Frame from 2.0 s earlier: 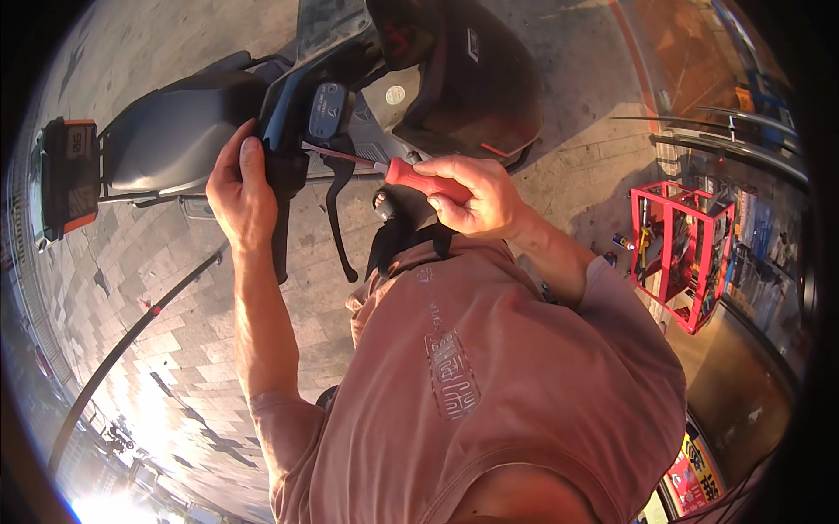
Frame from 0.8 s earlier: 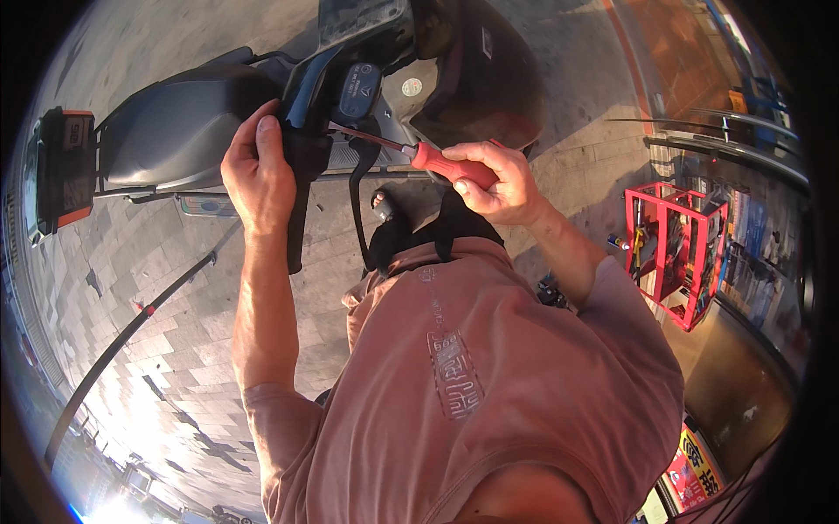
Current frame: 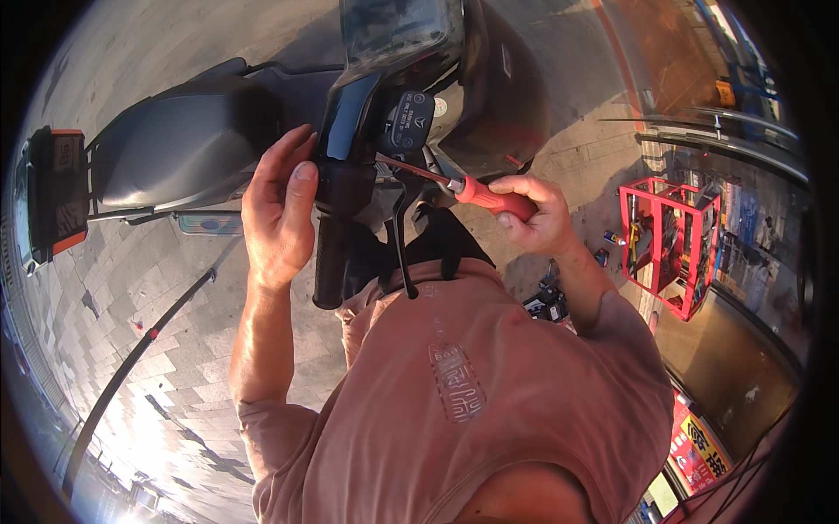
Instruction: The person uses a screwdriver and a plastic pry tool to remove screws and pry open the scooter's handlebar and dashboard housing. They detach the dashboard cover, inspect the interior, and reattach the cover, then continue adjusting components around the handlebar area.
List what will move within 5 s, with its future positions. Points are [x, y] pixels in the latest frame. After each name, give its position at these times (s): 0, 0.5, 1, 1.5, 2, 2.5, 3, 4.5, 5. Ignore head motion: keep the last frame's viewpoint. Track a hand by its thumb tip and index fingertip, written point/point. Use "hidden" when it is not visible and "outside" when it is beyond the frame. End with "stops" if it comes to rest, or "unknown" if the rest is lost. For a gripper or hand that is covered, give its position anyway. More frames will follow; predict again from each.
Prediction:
red-handled flathead screwdriver: [467, 190] [502, 314] [422, 309] [505, 312] [566, 291] [501, 265] [427, 238] [429, 196] [458, 161]
black scooter handlebar with dashboard housing: [391, 39] [385, 22] [386, 32] [374, 24] [378, 28] [384, 79] [396, 48] [403, 57] [399, 50]
left hand: [306, 164]/[301, 129] [319, 175]/[356, 111] [352, 170]/[383, 104] [403, 176]/[428, 102] [433, 124]/[492, 57] [441, 86]/[532, 81] [468, 56]/[539, 26] [442, 58]/[525, 30] [444, 51]/outside
right hand: [498, 214]/[493, 185] [446, 318]/[481, 295] [354, 288]/[398, 283] [430, 284]/[467, 291] [552, 255]/[584, 260] [581, 280]/[586, 279] [398, 282]/[439, 262] [405, 225]/[434, 208] [445, 186]/[469, 173]

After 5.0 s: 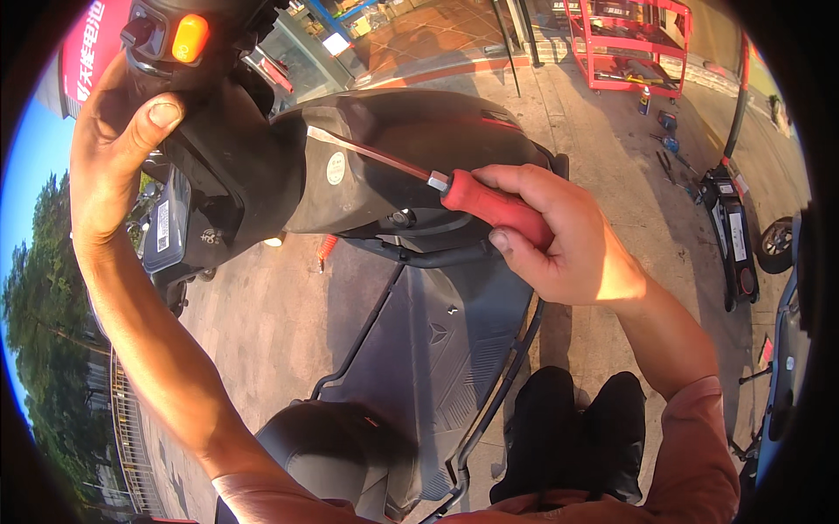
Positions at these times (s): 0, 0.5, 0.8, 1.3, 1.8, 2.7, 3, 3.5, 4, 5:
red-handled flathead screwdriver: [455, 189] [411, 168] [424, 167] [440, 173] [380, 210] [375, 201] [372, 205] [396, 209] [456, 152] [344, 158]
black scooter handlebar with dashboard housing: [210, 190] [210, 188] [214, 180] [217, 171] [208, 192] [209, 195] [208, 204] [216, 175] [214, 199] [229, 160]
left hand: [174, 110]/[164, 48] [158, 94]/[172, 39] [172, 90]/[175, 28] [181, 80]/[174, 19] [197, 85]/[165, 16] [196, 87]/[174, 6] [186, 101]/[186, 4] [183, 68]/[167, 15] [156, 136]/[156, 15] [202, 52]/[171, 12]
right hand: [504, 232]/[481, 174] [450, 207]/[433, 154] [459, 208]/[446, 155] [488, 226]/[467, 164] [416, 243]/[415, 206] [398, 230]/[400, 193] [390, 233]/[391, 200] [414, 237]/[413, 201] [474, 192]/[461, 131] [359, 192]/[335, 159]

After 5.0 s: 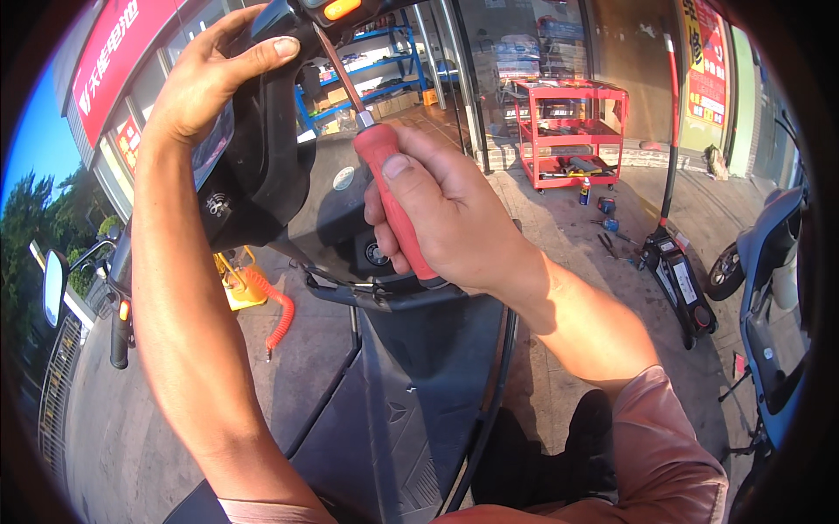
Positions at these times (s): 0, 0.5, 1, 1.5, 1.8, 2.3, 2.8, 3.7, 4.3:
red-handled flathead screwdriver: [375, 140] [404, 121] [397, 127] [395, 121] [387, 127] [384, 133] [397, 124] [414, 106] [398, 122]
left hand: [279, 50]/[253, 18] [284, 49]/[256, 12] [304, 47]/[267, 8] [280, 48]/[254, 14] [281, 54]/[243, 14] [290, 56]/[256, 9] [299, 51]/[262, 14] stops
right hand: [388, 157]/[360, 151] [426, 135]/[392, 146] [412, 143]/[379, 143] [413, 135]/[380, 150] [401, 148]/[371, 154] [396, 147]/[361, 142] [406, 138]/[381, 139] [431, 122]/[398, 111] [412, 134]/[382, 135]

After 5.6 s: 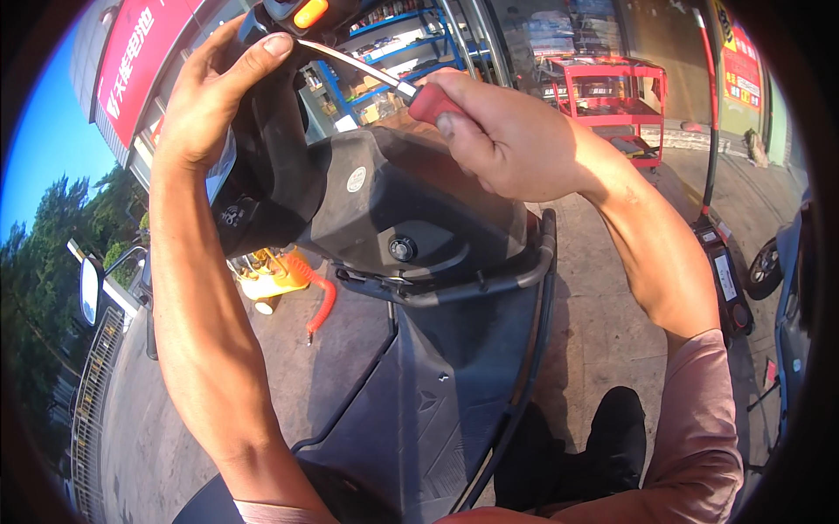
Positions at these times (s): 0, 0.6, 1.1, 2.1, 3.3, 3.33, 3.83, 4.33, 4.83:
red-handled flathead screwdriver: [425, 101] [395, 129] [421, 99] [407, 99] [371, 88] [370, 91] [324, 103] [326, 108] [330, 117]
black scooter handlebar with dashboard housing: [257, 177] [263, 174] [263, 176] [255, 171] [242, 171] [243, 171] [206, 175] [174, 169] [206, 188]
left hand: [278, 48]/[242, 28] [301, 55]/[257, 21] [301, 61]/[256, 25] [267, 48]/[230, 32] [242, 54]/[227, 27] [241, 54]/[226, 28] [199, 68]/[193, 39] [179, 80]/[181, 52] [207, 72]/[195, 46]
right hand: [439, 123]/[419, 115] [405, 144]/[389, 151] [437, 119]/[420, 122] [423, 121]/[412, 132] [412, 164]/[388, 136] [413, 166]/[388, 137] [360, 198]/[345, 135] [370, 221]/[346, 150] [374, 202]/[359, 145]

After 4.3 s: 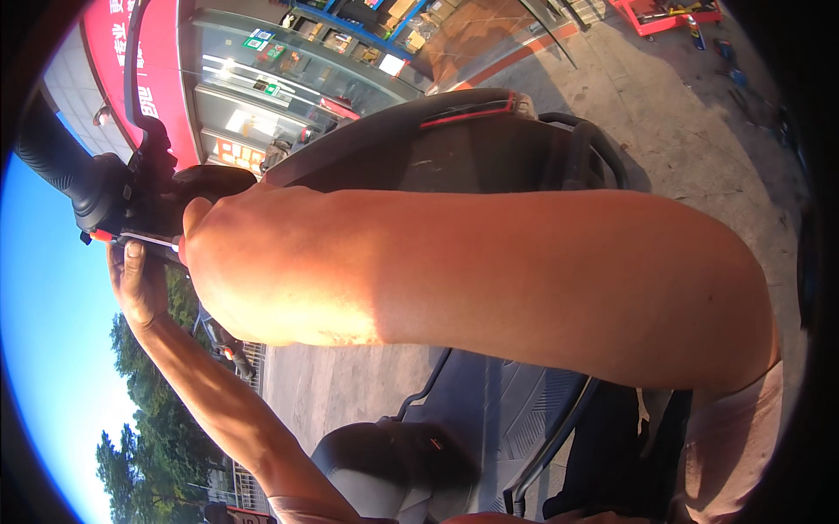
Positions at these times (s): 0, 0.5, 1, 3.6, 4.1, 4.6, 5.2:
red-handled flathead screwdriver: [184, 249] [203, 234] [207, 214] [215, 228] [516, 376] [553, 409] [545, 382]
black scooter handlebar with dashboard housing: [177, 282] [203, 281] [217, 250] [218, 250] [223, 263] [216, 271] [216, 260]
left hand: [132, 244]/[126, 207] [138, 231]/[129, 197] [126, 212]/[129, 184] [117, 207]/[119, 173] [136, 215]/[128, 189] [133, 222]/[130, 189] [143, 212]/[140, 181]
right hand: [268, 310]/[238, 240] [272, 282]/[254, 217] [252, 245]/[240, 219] [269, 273]/[283, 256] [525, 399]/[513, 383] [561, 426]/[552, 414] [555, 406]/[539, 379]

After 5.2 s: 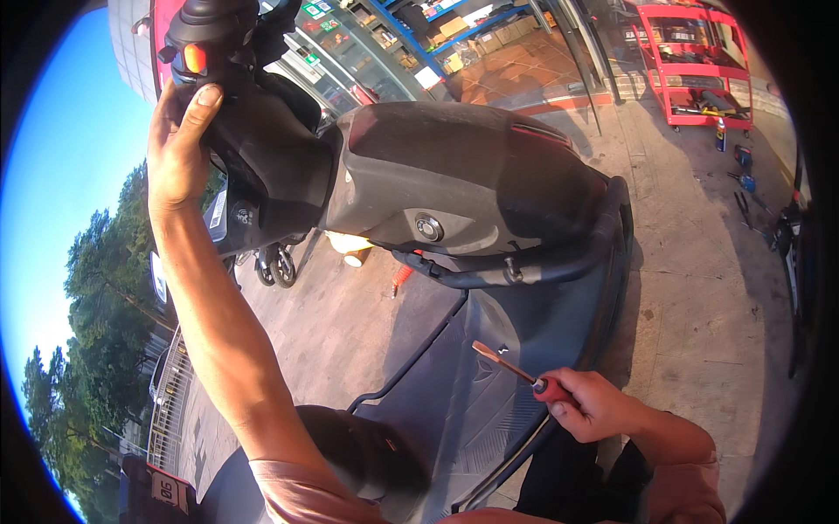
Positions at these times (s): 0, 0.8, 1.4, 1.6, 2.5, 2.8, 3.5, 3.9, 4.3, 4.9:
red-handled flathead screwdriver: [543, 386] [327, 153] [347, 105] [336, 126] [346, 85] [350, 85] [354, 84] [359, 91] [394, 209] [732, 346]
black scooter handlebar with dashboard housing: [252, 177] [260, 174] [261, 174] [261, 177] [259, 174] [259, 174] [259, 173] [262, 171] [191, 166] [257, 172]
left hand: [206, 88]/[206, 63] [246, 83]/[220, 53] [251, 79]/[218, 50] [247, 80]/[216, 53] [242, 74]/[216, 53] [249, 74]/[219, 51] [259, 70]/[229, 45] [235, 74]/[214, 57] [288, 129]/[240, 67] [270, 237]/[221, 195]
right hand: [549, 410]/[537, 383] [329, 178]/[325, 177] [359, 130]/[381, 150] [350, 153]/[362, 152] [380, 108]/[380, 95] [372, 107]/[378, 100] [363, 107]/[378, 114] [375, 122]/[404, 135] [391, 250]/[387, 228] [723, 354]/[734, 351]

